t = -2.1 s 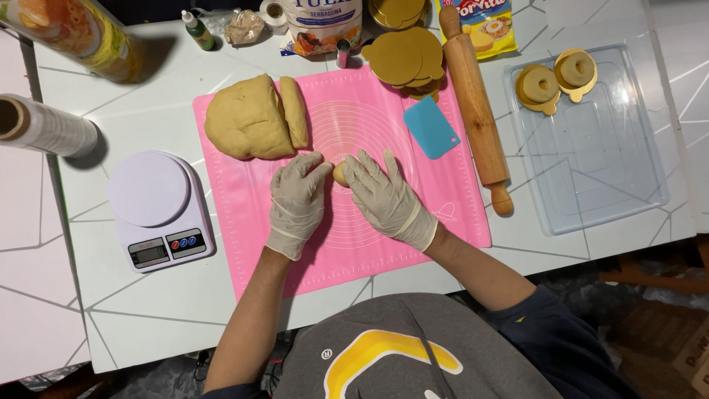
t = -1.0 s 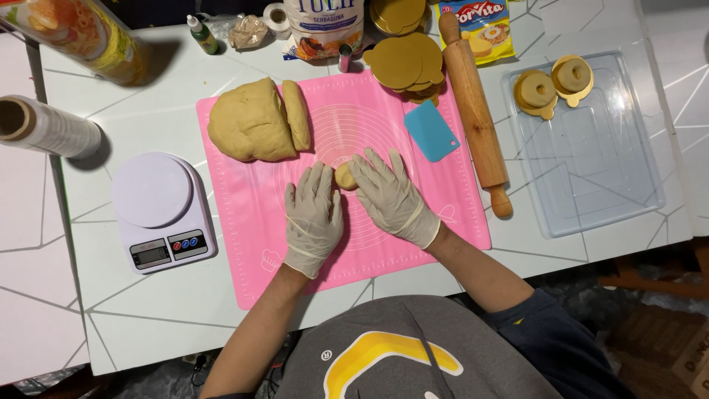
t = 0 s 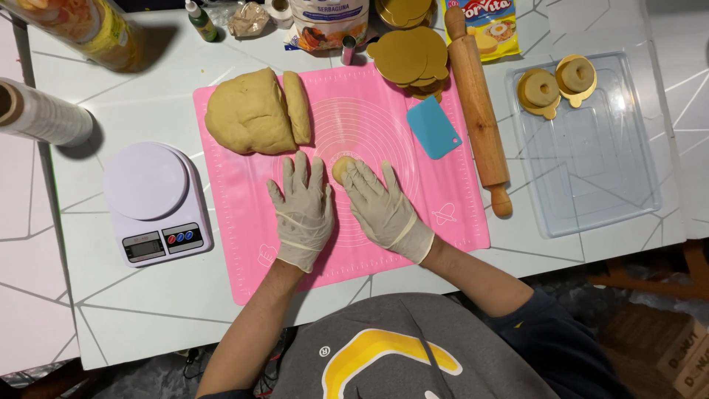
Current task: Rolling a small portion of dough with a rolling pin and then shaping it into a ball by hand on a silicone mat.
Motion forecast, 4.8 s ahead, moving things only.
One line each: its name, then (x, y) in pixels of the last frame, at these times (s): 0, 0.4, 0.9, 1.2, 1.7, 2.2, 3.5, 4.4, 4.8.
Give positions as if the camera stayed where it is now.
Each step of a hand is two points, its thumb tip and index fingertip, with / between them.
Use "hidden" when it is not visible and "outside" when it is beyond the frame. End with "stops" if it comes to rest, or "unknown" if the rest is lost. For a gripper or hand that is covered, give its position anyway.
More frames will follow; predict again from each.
left hand: (327, 186)/(319, 156) (347, 198)/(349, 176) (348, 199)/(345, 173) (338, 191)/(341, 166) (332, 190)/(330, 159) (341, 192)/(333, 161) (336, 191)/(321, 158) (346, 194)/(333, 163) (346, 192)/(341, 161)
right hand: (353, 205)/(344, 176) (357, 202)/(348, 175) (363, 203)/(350, 176) (357, 210)/(349, 179) (351, 210)/(343, 178) (356, 192)/(351, 162) (340, 185)/(330, 157) (349, 188)/(345, 153) (352, 184)/(348, 153)

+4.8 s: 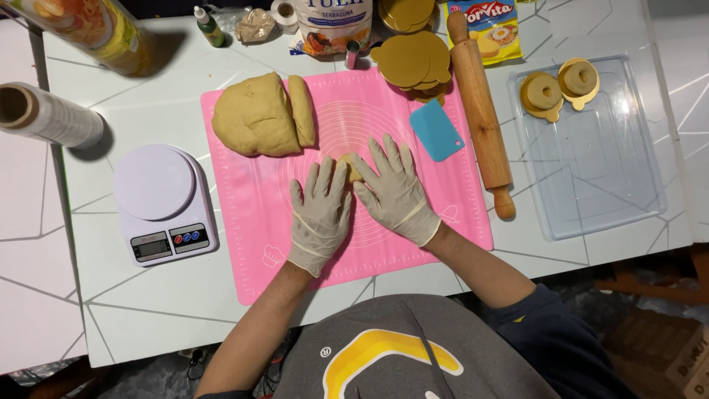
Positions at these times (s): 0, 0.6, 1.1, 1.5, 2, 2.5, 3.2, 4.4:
left hand: (349, 193)/(344, 162) (354, 198)/(349, 172) (353, 198)/(337, 163) (334, 199)/(328, 162) (331, 198)/(322, 162) (343, 198)/(341, 166) (345, 198)/(349, 181) (356, 202)/(351, 170)
right hand: (355, 185)/(351, 154) (354, 198)/(355, 160) (353, 212)/(347, 174) (349, 214)/(342, 175) (341, 210)/(335, 169) (352, 201)/(349, 165) (345, 186)/(332, 157) (358, 184)/(349, 155)

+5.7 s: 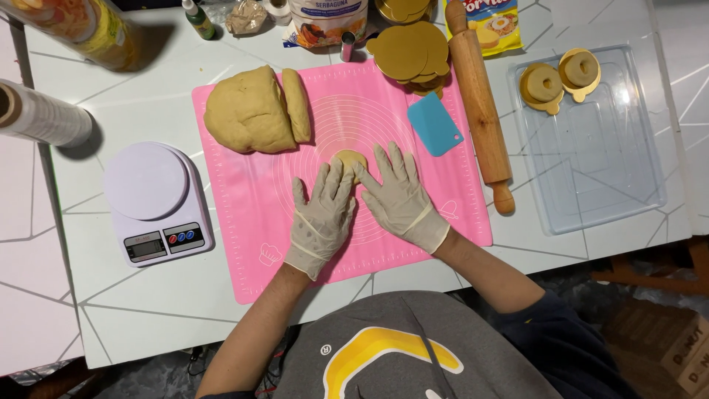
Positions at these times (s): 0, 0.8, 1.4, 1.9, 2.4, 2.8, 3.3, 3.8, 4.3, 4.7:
left hand: (352, 199)/(353, 170) (348, 176)/(348, 148) (337, 184)/(347, 148) (323, 181)/(335, 147) (316, 179)/(331, 146) (313, 179)/(330, 146) (320, 181)/(342, 152) (338, 179)/(342, 151) (352, 183)/(342, 146) (349, 186)/(338, 144)
right hand: (365, 194)/(354, 164) (361, 206)/(356, 173) (354, 210)/(347, 173) (352, 214)/(340, 175) (339, 212)/(327, 173) (341, 218)/(330, 179) (354, 205)/(343, 168) (354, 213)/(356, 165) (348, 202)/(354, 159) (346, 188)/(343, 151)

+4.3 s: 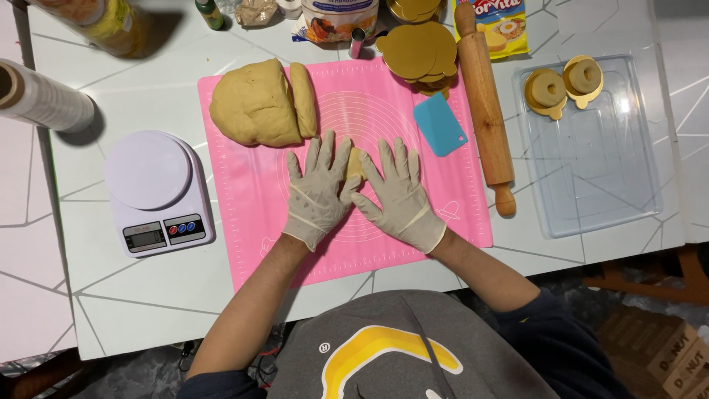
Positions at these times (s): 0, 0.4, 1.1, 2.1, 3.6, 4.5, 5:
left hand: (357, 179)/(348, 142) (354, 182)/(344, 140) (353, 183)/(352, 148) (340, 188)/(358, 152) (314, 171)/(329, 143) (345, 171)/(343, 140) (320, 175)/(326, 134)
right hand: (353, 199)/(361, 155) (352, 184)/(350, 147) (352, 194)/(361, 149) (359, 210)/(358, 159) (347, 212)/(338, 170) (361, 203)/(357, 165) (337, 200)/(335, 160)

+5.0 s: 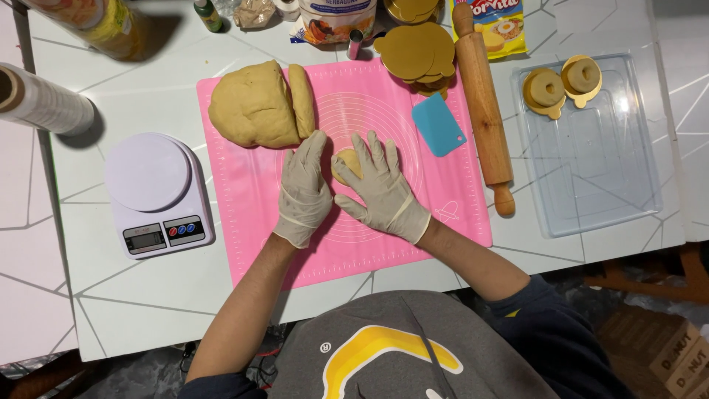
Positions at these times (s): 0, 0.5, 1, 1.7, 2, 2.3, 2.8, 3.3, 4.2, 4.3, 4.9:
left hand: (318, 176)/(323, 135) (347, 169)/(321, 135) (343, 171)/(320, 135) (346, 169)/(348, 147) (346, 165)/(346, 144) (345, 167)/(345, 145) (346, 174)/(359, 156) (343, 174)/(354, 155) (323, 165)/(333, 139) (320, 167)/(332, 139) (309, 170)/(324, 138)
right hand: (335, 201)/(333, 161) (347, 183)/(343, 153) (343, 184)/(336, 155) (358, 176)/(356, 146) (355, 183)/(354, 151) (356, 188)/(361, 153) (359, 195)/(365, 149) (354, 215)/(362, 165) (348, 217)/(346, 168) (343, 221)/(339, 171) (337, 206)/(336, 161)

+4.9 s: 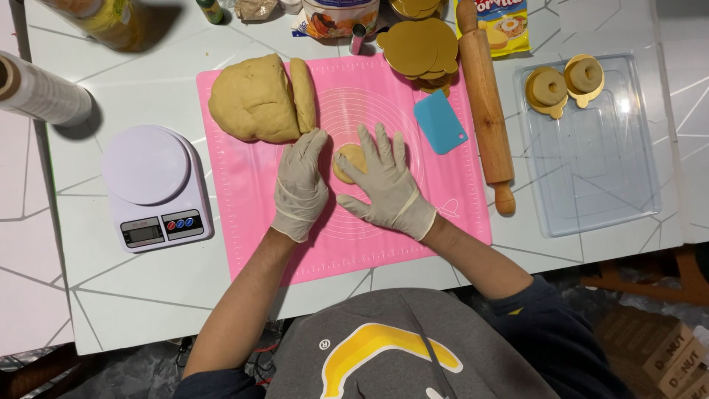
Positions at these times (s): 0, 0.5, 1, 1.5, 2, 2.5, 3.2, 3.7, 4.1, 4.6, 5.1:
left hand: (310, 165)/(325, 133) (323, 159)/(323, 132) (344, 165)/(322, 129) (341, 167)/(344, 142) (346, 170)/(345, 142) (346, 176)/(344, 143) (317, 167)/(331, 136) (314, 164)/(326, 133) (350, 177)/(344, 140) (342, 173)/(340, 139) (318, 169)/(331, 134)
right hand: (337, 202)/(337, 157) (335, 188)/(334, 147) (350, 181)/(347, 143) (360, 183)/(365, 139) (354, 207)/(367, 156) (353, 216)/(358, 160) (349, 214)/(344, 165) (339, 209)/(334, 163) (350, 182)/(362, 133) (355, 200)/(370, 150) (347, 211)/(367, 157)

